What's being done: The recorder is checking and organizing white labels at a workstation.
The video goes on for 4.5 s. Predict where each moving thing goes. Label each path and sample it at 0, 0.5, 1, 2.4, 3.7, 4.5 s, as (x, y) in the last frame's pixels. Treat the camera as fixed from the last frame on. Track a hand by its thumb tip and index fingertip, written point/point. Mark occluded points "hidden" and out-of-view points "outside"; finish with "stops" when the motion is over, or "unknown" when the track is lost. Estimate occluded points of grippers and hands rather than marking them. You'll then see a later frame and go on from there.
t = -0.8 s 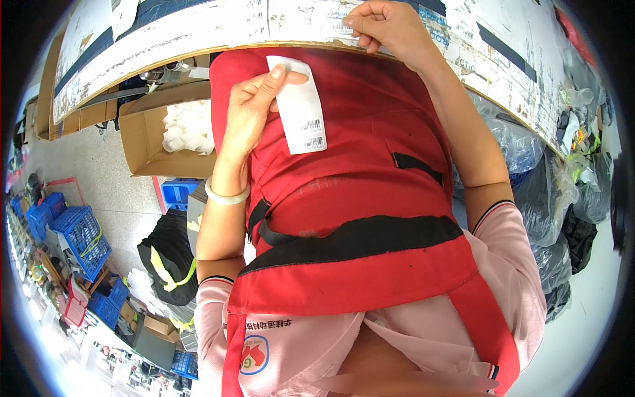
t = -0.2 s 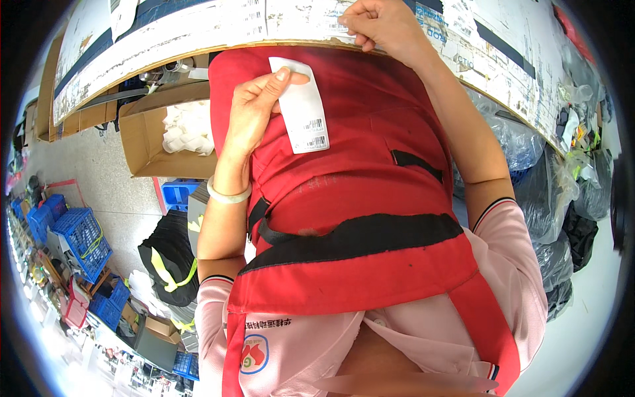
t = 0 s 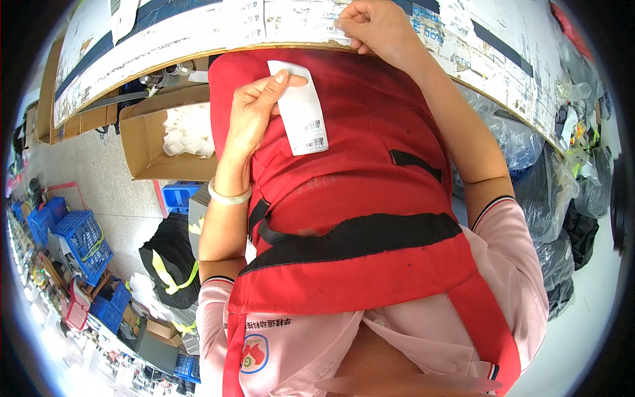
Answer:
white label backing sheet: (300, 107) (293, 108) (301, 91) (294, 96) (292, 92) (283, 79)
white barcode label: (322, 22) (434, 9) hidden hidden hidden hidden
white barcode label: (306, 126) (300, 127) (320, 107) (326, 21) (433, 10) hidden
white barcode label: (310, 145) (310, 145) (330, 124) (305, 131) (312, 119) (295, 95)
left hand: (282, 75)/(301, 83) (286, 99)/(294, 88) (303, 90)/(306, 77) (284, 80)/(304, 90) (298, 100)/(298, 79) (304, 105)/(307, 96)
right hand: (342, 22)/(348, 26) (450, 15)/(447, 16) (338, 111)/(340, 107) (347, 20)/(350, 25) (452, 14)/(451, 18) (318, 94)/(318, 97)

